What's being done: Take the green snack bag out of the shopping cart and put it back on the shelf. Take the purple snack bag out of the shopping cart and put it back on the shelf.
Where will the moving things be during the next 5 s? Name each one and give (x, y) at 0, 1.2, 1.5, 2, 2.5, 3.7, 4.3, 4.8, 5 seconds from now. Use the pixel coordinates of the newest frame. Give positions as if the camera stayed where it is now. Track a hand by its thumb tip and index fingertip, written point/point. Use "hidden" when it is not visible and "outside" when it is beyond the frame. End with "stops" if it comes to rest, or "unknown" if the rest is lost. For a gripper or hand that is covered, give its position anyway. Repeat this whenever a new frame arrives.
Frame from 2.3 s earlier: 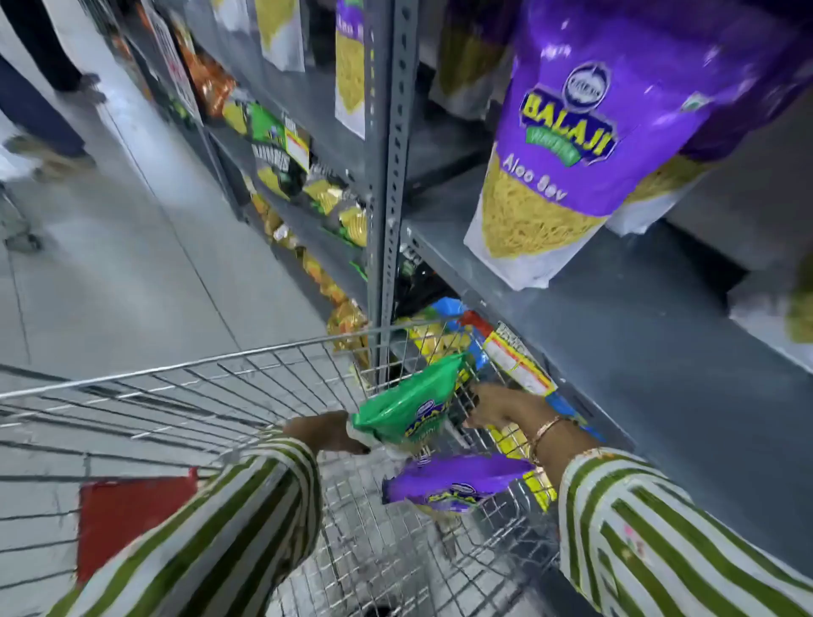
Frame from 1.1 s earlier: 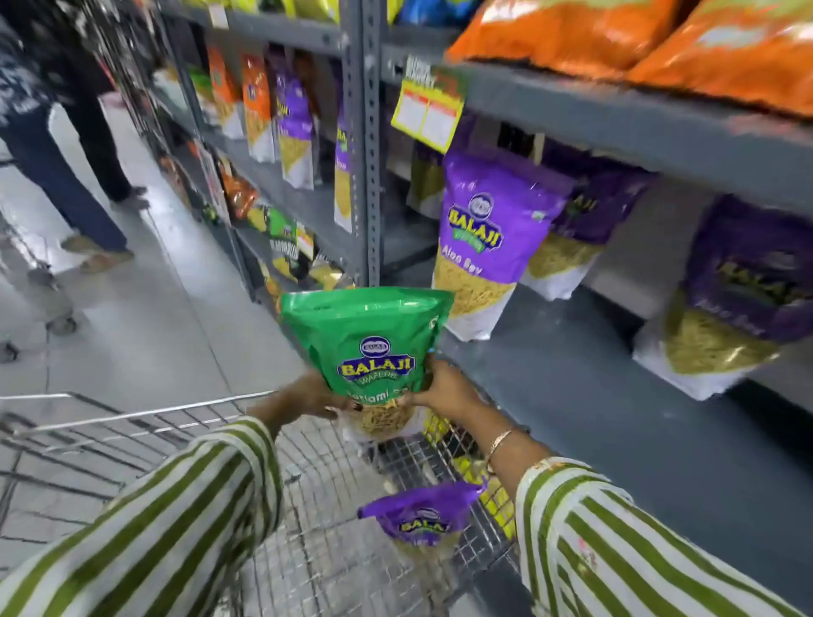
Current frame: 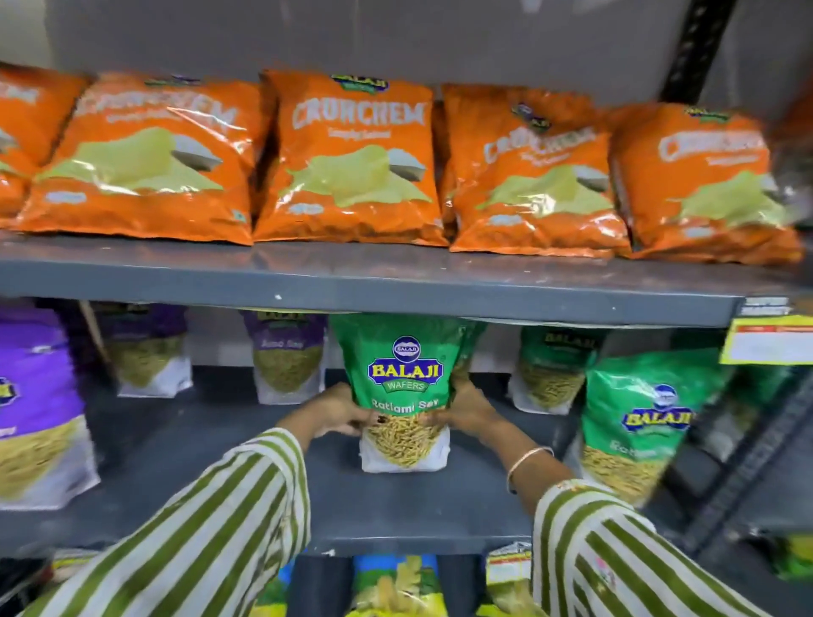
purple Balaji Aloo Sev snack bag: outside outside outside outside outside (111, 426) (257, 401) (248, 398) (248, 398)
left hand: (359, 425)/(359, 406) (303, 415)/(297, 401) (92, 487)/(93, 490) outside outside (92, 487)/(91, 486) (228, 440)/(233, 430) unknown
right hand: (400, 425)/(406, 385) (368, 483)/(376, 485) (215, 523)/(212, 526) outside outside (156, 438)/(166, 423) (275, 419)/(294, 412) (355, 478)/(376, 486) (425, 469)/(449, 449)

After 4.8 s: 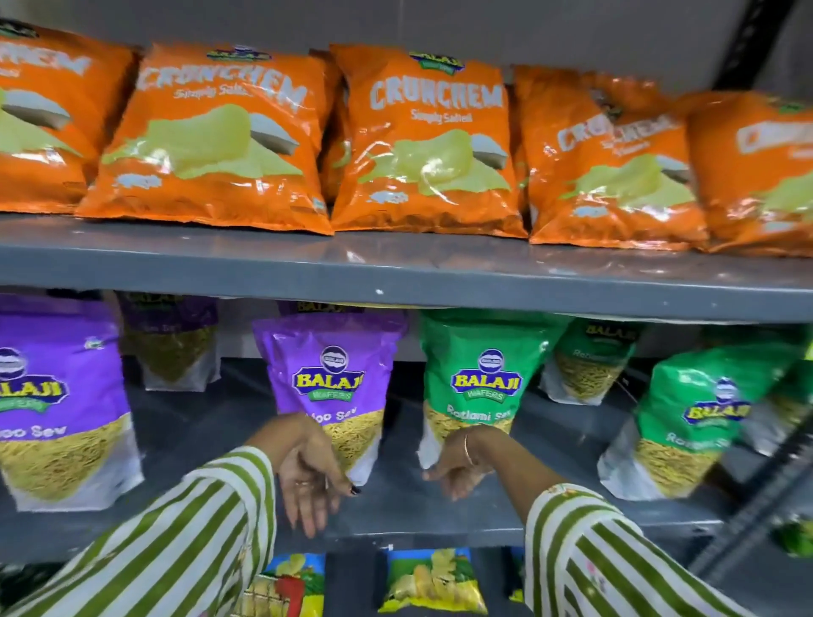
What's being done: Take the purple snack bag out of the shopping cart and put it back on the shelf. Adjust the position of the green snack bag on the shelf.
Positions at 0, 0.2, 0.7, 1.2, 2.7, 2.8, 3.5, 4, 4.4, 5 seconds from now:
green Balaji Ratlami Sev snack bag: (481, 387) (481, 387) (557, 399) (555, 415) (548, 410) (548, 410) (548, 410) (538, 411) stops
purple Balaji Aloo Sev snack bag: (330, 394) (330, 394) (330, 394) (330, 394) (278, 407) stops
right hand: (430, 475)/(454, 484) (499, 469)/(518, 449) (533, 457)/(537, 420) (538, 467)/(543, 424) (288, 478)/(315, 428) (296, 475)/(319, 427) (419, 514)/(432, 514) (530, 483)/(544, 449) (526, 479)/(538, 444) (678, 496)/(708, 476)

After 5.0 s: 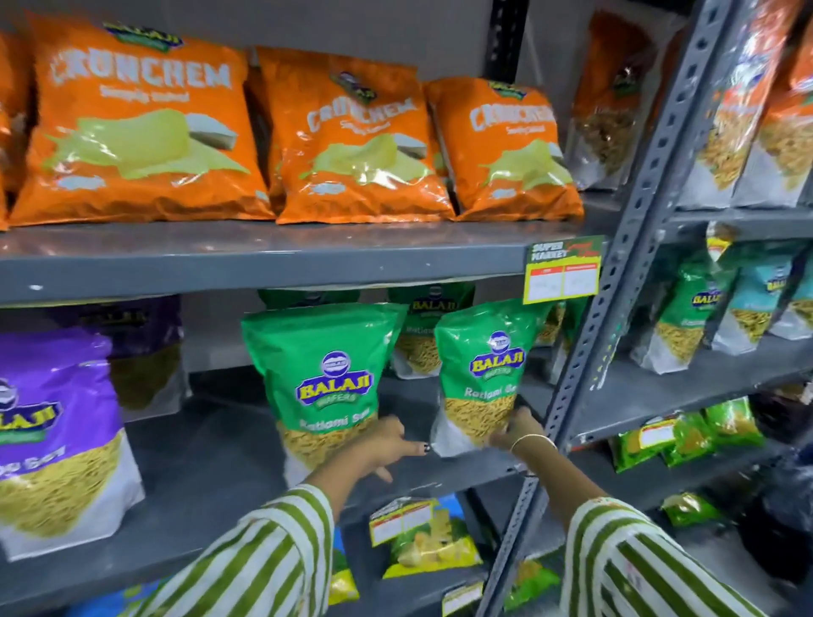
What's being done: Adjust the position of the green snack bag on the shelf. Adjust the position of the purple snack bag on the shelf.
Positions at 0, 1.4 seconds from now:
left hand: (428, 447)/(405, 436) outside
right hand: (481, 441)/(509, 417) (101, 518)/(173, 461)

